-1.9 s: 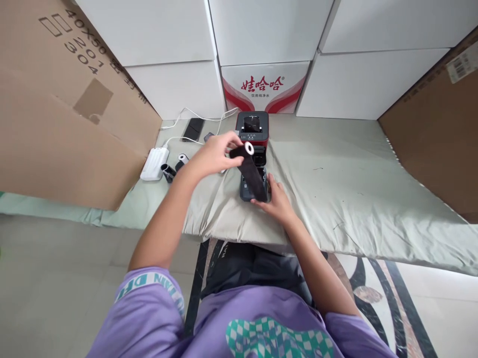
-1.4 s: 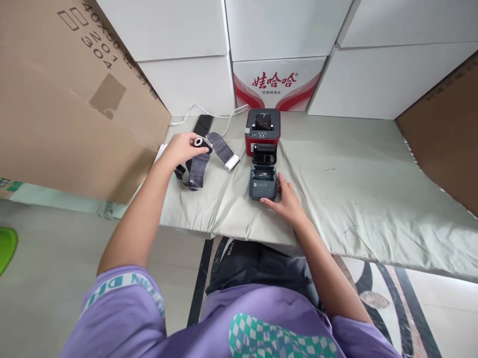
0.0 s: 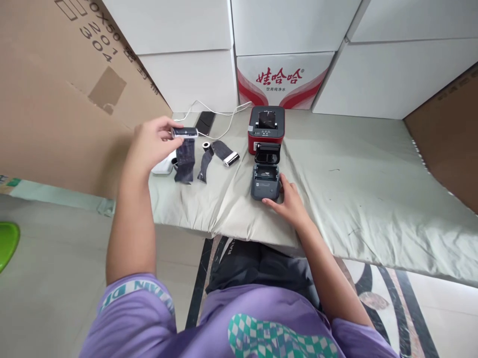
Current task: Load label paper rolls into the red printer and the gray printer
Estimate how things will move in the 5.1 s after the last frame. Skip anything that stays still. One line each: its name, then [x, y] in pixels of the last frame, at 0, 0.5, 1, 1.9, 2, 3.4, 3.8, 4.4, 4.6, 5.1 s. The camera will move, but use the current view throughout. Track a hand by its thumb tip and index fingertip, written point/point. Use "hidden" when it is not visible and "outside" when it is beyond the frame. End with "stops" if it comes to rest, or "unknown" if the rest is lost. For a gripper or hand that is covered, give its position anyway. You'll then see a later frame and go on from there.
gray portable printer: [266, 181] [267, 181] [268, 181] [269, 177] [270, 178] [275, 182] [329, 178] stops
red printer: [267, 126] [267, 126] [267, 126] [267, 126] [267, 126] [267, 126] [267, 126] [268, 129] [268, 129] [270, 173]
gray-black label roll with white core: [185, 134] [265, 170] [267, 175] [269, 178] [268, 180] [274, 197] [331, 191] [333, 190] stops
black marbled label roll: [267, 119] [267, 119] [267, 119] [267, 119] [267, 119] [267, 119] [267, 119] [267, 120] [266, 120] [268, 169]
left hand: [190, 140]/[187, 131] [262, 171]/[264, 164] [265, 172]/[267, 170] [267, 169]/[272, 170] [263, 161]/[267, 162] [267, 180]/[268, 171] [318, 174]/[321, 167] unknown
right hand: [263, 199]/[278, 172] [268, 201]/[278, 172] [268, 200]/[278, 171] [280, 156]/[278, 148] [285, 155]/[279, 148] [279, 203]/[287, 173] unknown

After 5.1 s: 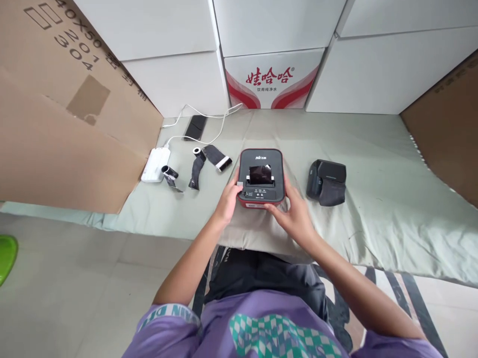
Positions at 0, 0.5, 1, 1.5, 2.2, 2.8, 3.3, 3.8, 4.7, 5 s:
red printer: [261, 179] [264, 182] [265, 182] [266, 183] [270, 183] [263, 182] stops
black marbled label roll: [260, 174] [262, 173] [262, 173] [267, 171] [244, 159] [181, 155] [210, 155] stops
black patterned label roll: [170, 173] [170, 173] [170, 173] [170, 173] [170, 173] [170, 173] [167, 162] [163, 147] [261, 168] [262, 173]
left hand: [242, 183]/[249, 167] [242, 186]/[244, 168] [246, 172]/[251, 164] [263, 171]/[263, 174] [240, 164]/[241, 151] [185, 157]/[182, 149] unknown

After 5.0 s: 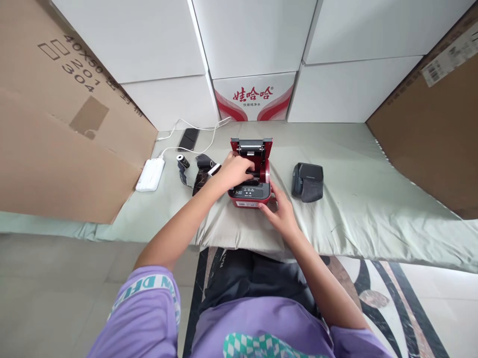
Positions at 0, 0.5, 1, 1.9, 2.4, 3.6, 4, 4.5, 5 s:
gray portable printer: [307, 180] [307, 180] [307, 180] [307, 180] [307, 180] [307, 180] [306, 180] [296, 180] [257, 187]
red printer: [250, 182] [251, 181] [252, 181] [249, 181] [250, 181] [250, 143] stops
gray-black label roll with white core: [311, 190] [311, 190] [311, 190] [311, 190] [311, 190] [311, 190] [311, 190] [297, 192] [257, 199]
black patterned label roll: [251, 177] [249, 182] [254, 182] [249, 180] [250, 181] [250, 139] stops
left hand: [251, 175]/[254, 172] [248, 183]/[249, 184] [246, 180]/[249, 180] [236, 172]/[234, 157] [233, 182]/[234, 169] [237, 142]/[238, 135] [279, 180]/[279, 167] [282, 187]/[287, 175] [244, 198]/[245, 185]
right hand: [258, 204]/[268, 179] [274, 148]/[272, 142] [266, 174]/[262, 160] [266, 180]/[266, 150] [266, 178]/[268, 165] [257, 154]/[260, 136] [320, 172]/[319, 169] [309, 177]/[306, 169] [267, 183]/[265, 175]

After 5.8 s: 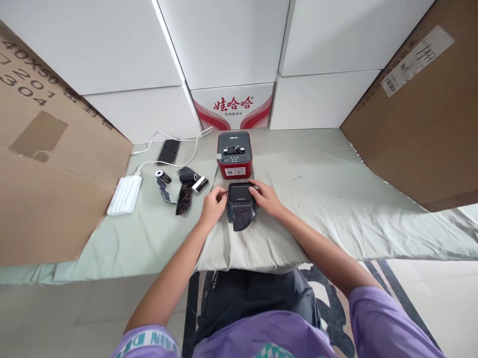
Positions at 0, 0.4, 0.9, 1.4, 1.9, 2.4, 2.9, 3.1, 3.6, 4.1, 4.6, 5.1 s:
gray portable printer: [241, 201] [241, 201] [241, 200] [241, 205] [241, 207] [239, 213] stops
gray-black label roll with white core: [242, 215] [242, 215] [242, 215] [246, 219] [246, 221] [243, 230] stops
left hand: [226, 195]/[228, 196] [226, 196]/[228, 195] [226, 193]/[231, 182] [229, 200]/[231, 184] [229, 203]/[230, 188] [228, 207]/[227, 194] [226, 212]/[229, 195] [227, 211]/[228, 195] [225, 210]/[226, 212] [230, 209]/[225, 214] [233, 212]/[223, 215] [222, 209]/[229, 205]
right hand: [248, 187]/[245, 181] [259, 169]/[256, 168] [243, 173]/[245, 158] [249, 221]/[247, 181] [251, 230]/[247, 183] [248, 240]/[248, 190] unknown

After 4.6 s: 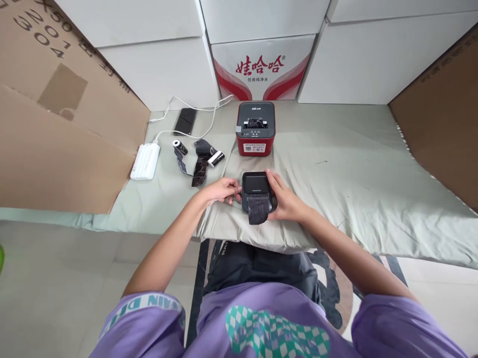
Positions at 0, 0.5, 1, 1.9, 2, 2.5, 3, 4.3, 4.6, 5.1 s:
gray-black label roll with white core: [258, 208] [258, 208] [258, 208] [255, 185] [254, 185] [309, 149] [311, 165] stops
black marbled label roll: [202, 149] [202, 149] [202, 149] [202, 149] [202, 149] [202, 149] [202, 149] [252, 165] [255, 176] [256, 178]
left hand: [248, 191]/[237, 193] [237, 187]/[244, 184] [234, 198]/[244, 185] [236, 197]/[244, 185] stops
right hand: [261, 219]/[267, 170] [260, 216]/[270, 168] [267, 203]/[265, 169] [260, 179]/[259, 178] [261, 182]/[259, 178] [305, 151]/[311, 148] [298, 144]/[299, 129] [256, 176]/[267, 161] [261, 184]/[269, 178] [259, 181]/[259, 178]

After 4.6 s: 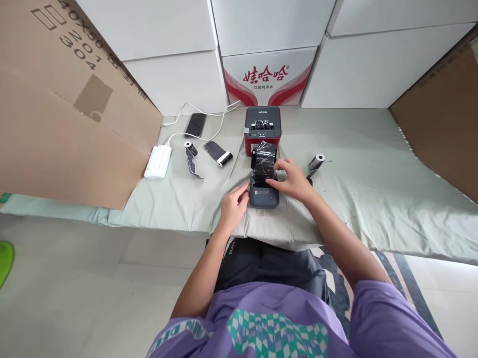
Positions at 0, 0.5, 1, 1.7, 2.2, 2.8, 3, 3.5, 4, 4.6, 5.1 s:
gray portable printer: [264, 190] [264, 190] [263, 187] [265, 186] [265, 189] [265, 189] [265, 189] [264, 188] [268, 190] [326, 177] [344, 184]
black marbled label roll: [264, 171] [264, 173] [264, 185] [270, 190] [270, 190] [270, 190] [270, 190] [273, 189] [287, 183] [400, 169] [379, 171]
left hand: [246, 193]/[251, 183] [246, 193]/[251, 183] [247, 194]/[252, 184] [246, 192]/[248, 183] [258, 179]/[255, 169] [256, 180]/[253, 170] [257, 183]/[254, 170] [255, 184]/[253, 176] [258, 191]/[258, 185] [297, 183]/[299, 171] [262, 169]/[261, 159]
right hand: [269, 180]/[276, 175] [267, 178]/[266, 176] [275, 204]/[263, 201] [271, 173]/[268, 170] [269, 184]/[267, 165] [269, 183]/[268, 167] [269, 182]/[268, 167] [275, 184]/[273, 171] [258, 206]/[278, 176] [308, 194]/[333, 170] [329, 195]/[352, 175]

